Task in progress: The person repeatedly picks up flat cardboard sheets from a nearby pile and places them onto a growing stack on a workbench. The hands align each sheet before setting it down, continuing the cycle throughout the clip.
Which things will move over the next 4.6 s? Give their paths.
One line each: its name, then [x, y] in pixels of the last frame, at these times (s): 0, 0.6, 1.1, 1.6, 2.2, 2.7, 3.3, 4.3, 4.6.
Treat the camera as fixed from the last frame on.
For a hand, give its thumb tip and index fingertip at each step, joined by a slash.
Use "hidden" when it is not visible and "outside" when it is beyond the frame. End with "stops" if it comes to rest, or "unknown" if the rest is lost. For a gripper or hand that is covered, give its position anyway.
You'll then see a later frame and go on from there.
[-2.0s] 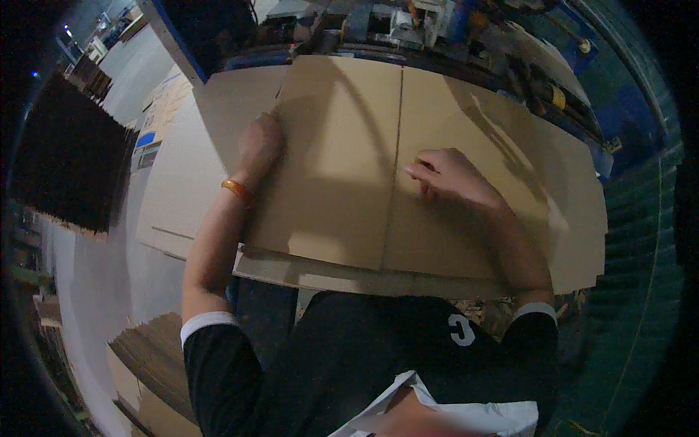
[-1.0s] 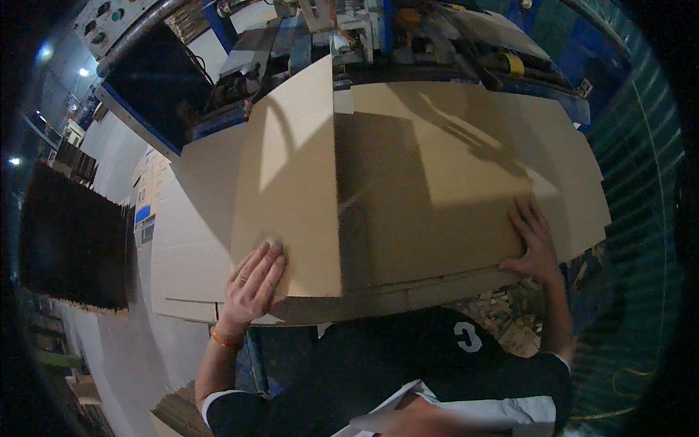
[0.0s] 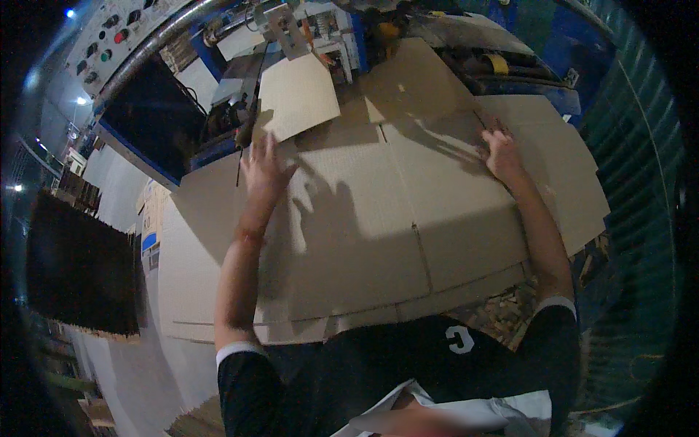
slotted cardboard sheet: [377, 213] [391, 199] [368, 214] [364, 208] [383, 221] [375, 186] [372, 103] hidden hidden
slotted cardboard sheet: hidden hidden hidden hidden hidden [377, 298] [377, 298] [337, 234] [327, 231]
left hand: [286, 164]/[269, 139] [172, 297]/[155, 305] [159, 307]/[155, 292] [130, 271]/[132, 263] [307, 321]/[321, 296] [302, 275]/[318, 250] [265, 184]/[246, 152] [160, 298]/[149, 295] [175, 313]/[163, 315]
right hand: [482, 149]/[486, 131] [565, 226]/[572, 229] [601, 198]/[607, 197] [614, 219]/[618, 216] [477, 302]/[463, 296] [471, 252]/[461, 211] [458, 165]/[461, 133] [589, 213]/[596, 207] [611, 172]/[616, 157]

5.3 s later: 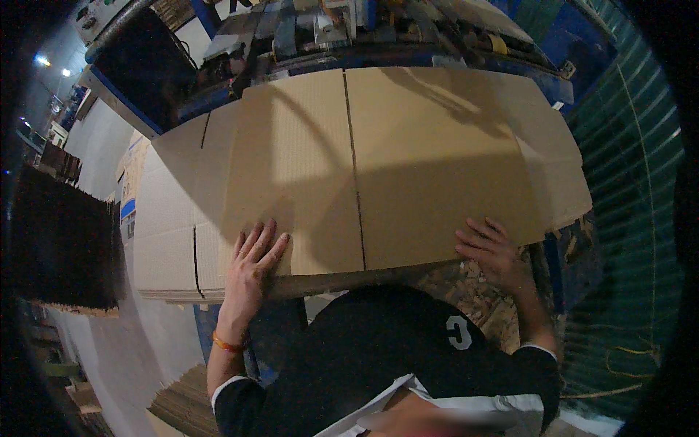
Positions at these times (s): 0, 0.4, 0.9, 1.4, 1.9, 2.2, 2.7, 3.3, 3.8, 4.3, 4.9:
slotted cardboard sheet: [371, 169] [372, 125] [367, 66] [308, 23] hidden hidden hidden hidden hidden hidden hidden
slotted cardboard sheet: hidden [366, 230] [366, 230] [382, 158] [370, 170] [373, 156] [384, 178] [368, 105] [380, 60] hidden hidden
slotted cardboard sheet: hidden hidden hidden hidden hidden hidden hidden [366, 212] [366, 212] [411, 166] [399, 165]
left hand: [273, 262]/[286, 232] [272, 198]/[275, 164] [265, 123]/[263, 94] [167, 254]/[148, 260] [118, 247]/[101, 242] [101, 255]/[106, 244] [260, 272]/[262, 245] [267, 174]/[274, 142] [246, 126]/[243, 96] [186, 243]/[169, 236] [172, 263]/[156, 261]
right hand: [473, 256]/[460, 245] [466, 195]/[460, 156] [441, 118]/[450, 87] [539, 188]/[562, 193] [558, 189]/[578, 190] [577, 175]/[587, 171] [478, 262]/[464, 248] [453, 178]/[448, 137] [429, 121]/[432, 96] [525, 229]/[536, 226] [541, 208]/[550, 210]

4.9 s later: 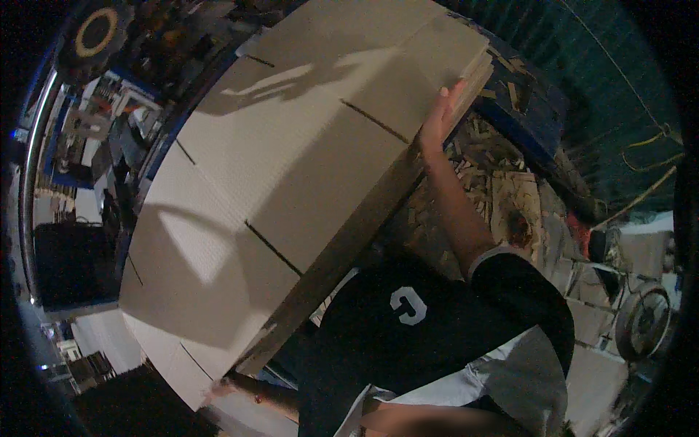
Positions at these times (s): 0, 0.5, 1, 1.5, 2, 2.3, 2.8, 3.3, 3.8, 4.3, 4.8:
slotted cardboard sheet: [268, 180] [230, 217] [241, 219] [252, 213] [251, 181] [260, 175] [264, 174] [241, 180] [199, 127] [126, 135] hidden
slotted cardboard sheet: hidden hidden hidden hidden hidden hidden hidden hidden [266, 210] [264, 182] [239, 198]
left hand: [205, 377]/[197, 384] [192, 401]/[184, 400] [178, 391]/[174, 390] [256, 331]/[246, 307] [218, 317]/[200, 296] [155, 277]/[171, 278] [163, 260]/[172, 266] [255, 303]/[206, 277] [176, 215]/[146, 203] [205, 376]/[203, 390] [200, 395]/[196, 395]
right hand: [444, 89]/[460, 82] [450, 33]/[466, 19] [475, 23]/outside [393, 200]/[375, 202] [364, 56]/[362, 53] [346, 26]/[343, 34] [346, 34]/[352, 31] [408, 142]/[379, 101] [307, 79]/[296, 58] [448, 69]/[467, 53] outside

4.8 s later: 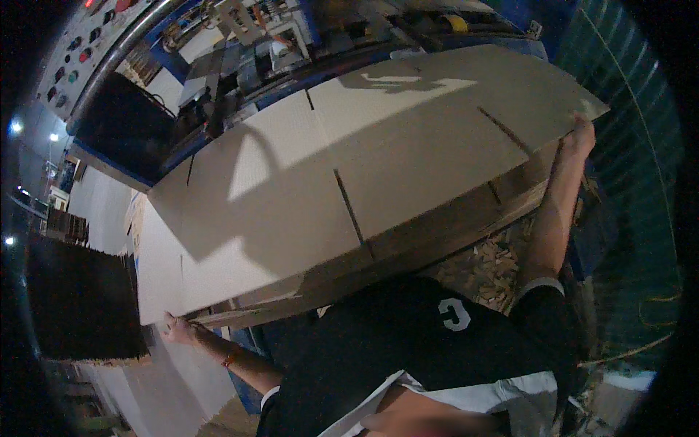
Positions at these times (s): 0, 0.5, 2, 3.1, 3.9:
slotted cardboard sheet: [339, 169] [346, 181] [257, 56] hidden hidden
slotted cardboard sheet: hidden hidden [357, 164] [348, 182] [323, 68]
left hand: [165, 314]/[161, 312] [217, 289]/[209, 279] [176, 304]/[161, 306] [274, 286]/[283, 262] [235, 161]/[220, 140]
right hand: [577, 112]/[583, 107] [477, 243]/[461, 235] [543, 154]/[563, 156] [458, 246]/[441, 228] [431, 107]/[429, 88]

